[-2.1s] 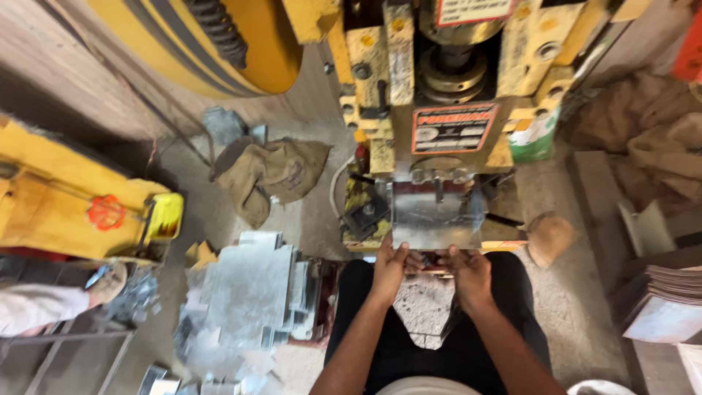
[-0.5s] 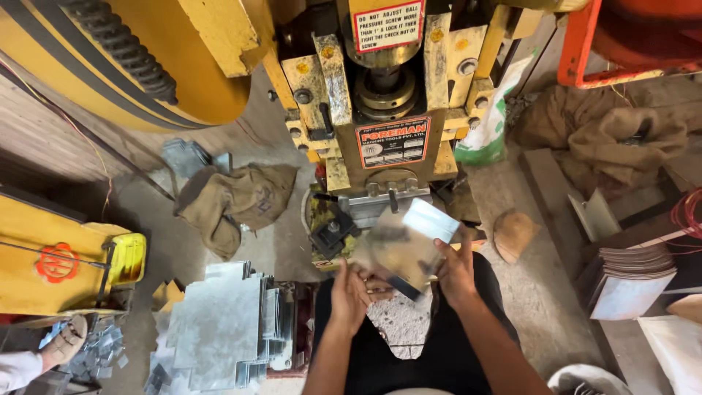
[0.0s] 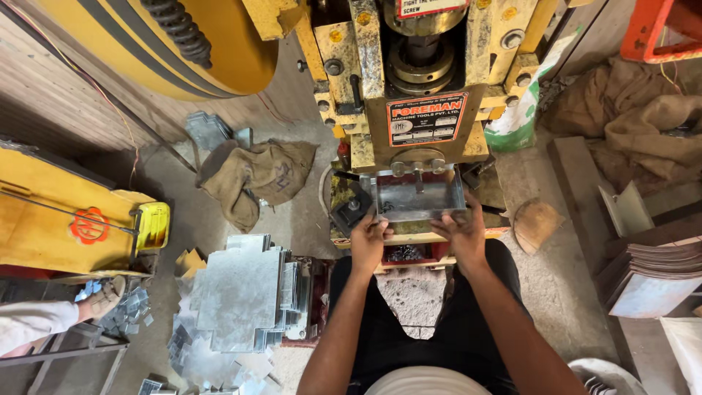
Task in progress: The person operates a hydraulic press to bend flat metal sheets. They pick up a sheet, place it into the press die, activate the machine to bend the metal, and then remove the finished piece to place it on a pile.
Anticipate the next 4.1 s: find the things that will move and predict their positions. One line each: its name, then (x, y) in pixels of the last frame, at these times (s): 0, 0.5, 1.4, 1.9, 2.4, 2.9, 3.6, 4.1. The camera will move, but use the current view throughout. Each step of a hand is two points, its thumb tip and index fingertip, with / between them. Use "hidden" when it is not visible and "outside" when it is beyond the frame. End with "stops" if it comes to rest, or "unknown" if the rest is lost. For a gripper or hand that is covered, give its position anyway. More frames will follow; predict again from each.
galvanized metal sheet: (419, 197) (416, 192) (425, 194) (419, 231) outside hidden hidden hidden
galvanized metal sheet: (238, 293) (238, 293) (238, 293) (238, 293) (238, 293) (228, 283) (297, 283) (422, 261)
left hand: (385, 221)/(387, 220) (380, 219)/(382, 218) (396, 233)/(378, 205) (384, 280)/(386, 272) (390, 291)/(390, 277) (209, 274)/(177, 276) (270, 279)/(263, 278) (382, 272)/(377, 271)
right hand: (444, 217)/(463, 192) (449, 214)/(461, 194) (454, 218)/(466, 193) (462, 241)/(467, 231) (328, 393)/(310, 394) (366, 304)/(355, 299) (427, 291)/(418, 299) (481, 270)/(464, 262)

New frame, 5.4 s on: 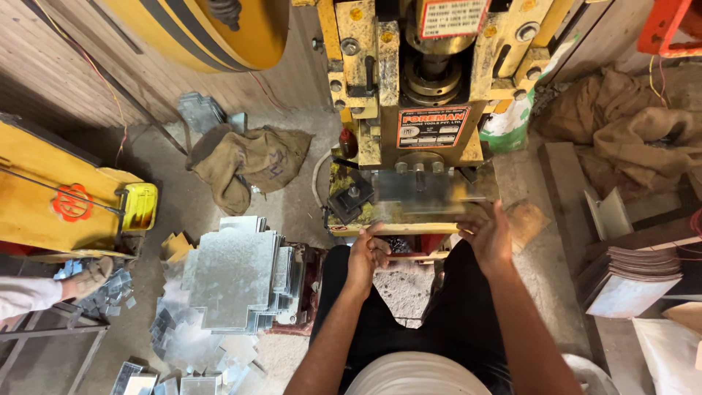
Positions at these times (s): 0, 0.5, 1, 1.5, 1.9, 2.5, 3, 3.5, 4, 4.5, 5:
galvanized metal sheet: (428, 200) (424, 214) (421, 210) (416, 203) (418, 202) (443, 197) (418, 202) (416, 199) (400, 186) (431, 235) (413, 178)
left hand: (359, 229)/(383, 226) (388, 241)/(415, 232) (385, 227)/(388, 229) (376, 225)/(379, 218) (358, 217)/(381, 217) (377, 221)/(397, 216) (389, 226)/(387, 213) (403, 253)/(412, 259) (404, 195)/(411, 213) (364, 212)/(390, 223) (380, 207)/(378, 199)
right hand: (498, 203)/(472, 201) (440, 273)/(426, 267) (463, 238)/(467, 217) (466, 220)/(461, 212) (480, 212)/(462, 217) (475, 207)/(476, 199) (431, 229)/(425, 234) (431, 227)/(426, 231) (446, 225)/(425, 232) (477, 213)/(471, 202) (431, 206)/(455, 177)

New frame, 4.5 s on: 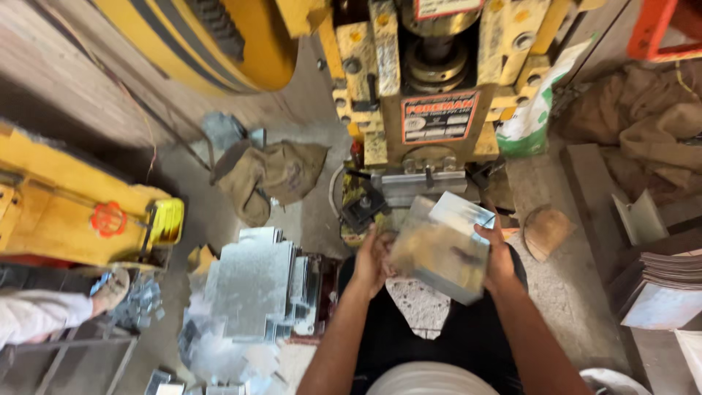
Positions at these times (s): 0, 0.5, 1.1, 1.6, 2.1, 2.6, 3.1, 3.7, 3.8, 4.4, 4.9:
galvanized metal sheet: (441, 247) (421, 191) (424, 195) (440, 234) (285, 383) hidden hidden hidden hidden hidden hidden
galvanized metal sheet: (248, 285) (248, 285) (248, 285) (248, 285) (248, 285) (245, 307) (232, 300) (428, 298) (435, 299) (423, 252) (426, 235)
left hand: (373, 227)/(401, 236) (391, 221)/(389, 213) (395, 218)/(375, 211) (412, 276)/(401, 254) (426, 285)/(421, 274) (253, 284)/(225, 282) (216, 287)/(189, 291) (383, 295)/(376, 310) (395, 280)/(386, 296) (378, 238)/(371, 234) (383, 255)/(394, 257)
right hand: (487, 223)/(482, 212) (441, 218)/(464, 188) (445, 215)/(471, 190) (485, 234)/(482, 223) (335, 332)/(320, 335) (370, 299)/(358, 300) (470, 284)/(458, 282) (487, 283)/(464, 280) (484, 293)/(467, 276) (469, 274)/(463, 252) (476, 242)/(474, 225)

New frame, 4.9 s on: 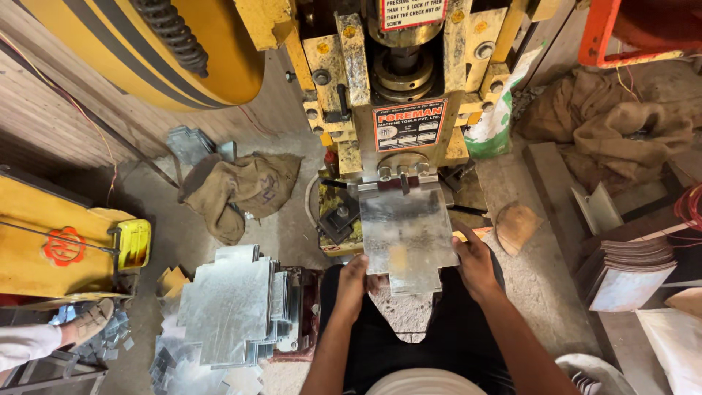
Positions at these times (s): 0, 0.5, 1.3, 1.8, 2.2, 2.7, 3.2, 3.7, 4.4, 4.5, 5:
galvanized metal sheet: (407, 234) (408, 228) (407, 225) (404, 216) (417, 231) (413, 227) (405, 220) (404, 215) (401, 199) (402, 206) (407, 210)
left hand: (364, 256)/(375, 257) (365, 247)/(374, 255) (355, 242)/(376, 250) (344, 235)/(375, 228) (397, 264)/(404, 248) (380, 259)/(381, 253) (363, 253)/(371, 247) (349, 241)/(376, 241) (373, 227)/(369, 213) (374, 233)/(372, 218) (394, 271)/(401, 267)
right hand: (453, 239)/(451, 223) (454, 230)/(447, 222) (460, 213)/(446, 213) (458, 197)/(448, 197) (430, 317)/(419, 304) (455, 257)/(460, 232) (457, 231)/(449, 228) (451, 206)/(442, 206) (421, 232)/(416, 233) (422, 234)/(416, 237) (426, 238)/(419, 243)

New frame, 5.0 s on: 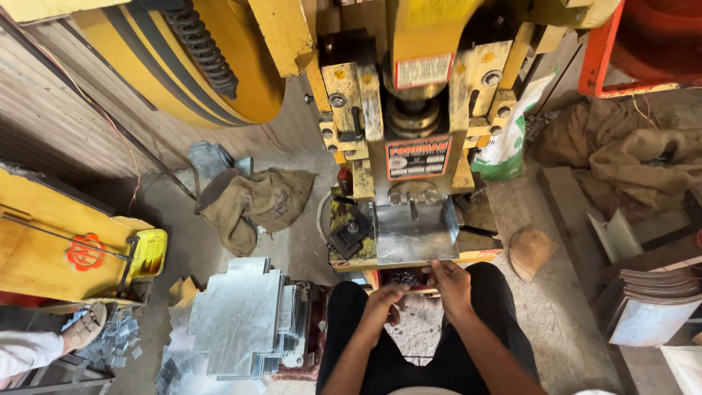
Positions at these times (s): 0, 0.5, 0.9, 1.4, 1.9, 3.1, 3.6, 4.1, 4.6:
galvanized metal sheet: (416, 230) (419, 214) (418, 278) (428, 239) (416, 211) (420, 239) (408, 259) outside hidden
galvanized metal sheet: (236, 318) (236, 318) (236, 318) (236, 318) (236, 318) (236, 318) (236, 318) (236, 318) (220, 311)
left hand: (400, 292)/(408, 288) (422, 226)/(428, 244) (382, 276)/(390, 286) (404, 285)/(385, 256) (384, 239)/(378, 223) (394, 271)/(372, 245) (383, 315)/(376, 291) (402, 317)/(402, 303) (256, 287)/(226, 284)
right hand: (435, 260)/(428, 264) (462, 268)/(448, 273) (475, 242)/(442, 240) (444, 268)/(473, 251) (436, 238)/(454, 212) (438, 256)/(456, 238) (447, 262)/(447, 256) outside (308, 359)/(295, 364)

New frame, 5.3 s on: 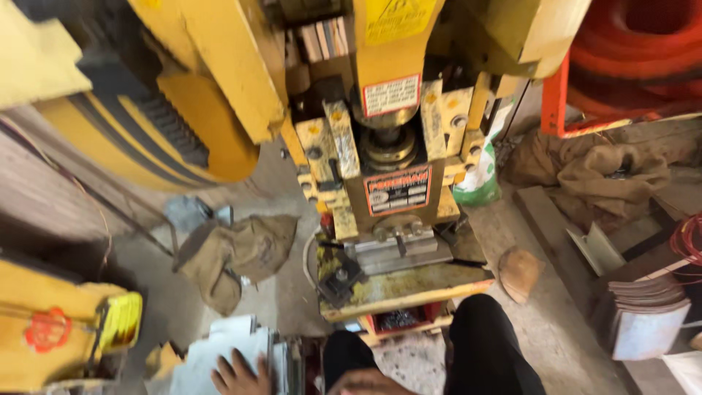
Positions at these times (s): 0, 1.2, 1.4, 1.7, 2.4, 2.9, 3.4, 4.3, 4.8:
galvanized metal sheet: (225, 364) (321, 366) (362, 359) (403, 336) (392, 310) (393, 305) (398, 293) stops
left hand: (262, 351)/(235, 344) outside outside (385, 380)/(378, 384) (371, 342)/(379, 333) (359, 332)/(375, 334) (350, 324)/(382, 318) (372, 330)/(375, 320) (364, 330)/(371, 318)
right hand: (343, 391)/outside (448, 349)/(425, 359) (467, 344)/(422, 356) (468, 343)/(457, 332) (457, 327)/(454, 303) (467, 307)/(452, 296) (455, 273)/(444, 273) (458, 316)/(456, 293) (461, 298)/(449, 297)

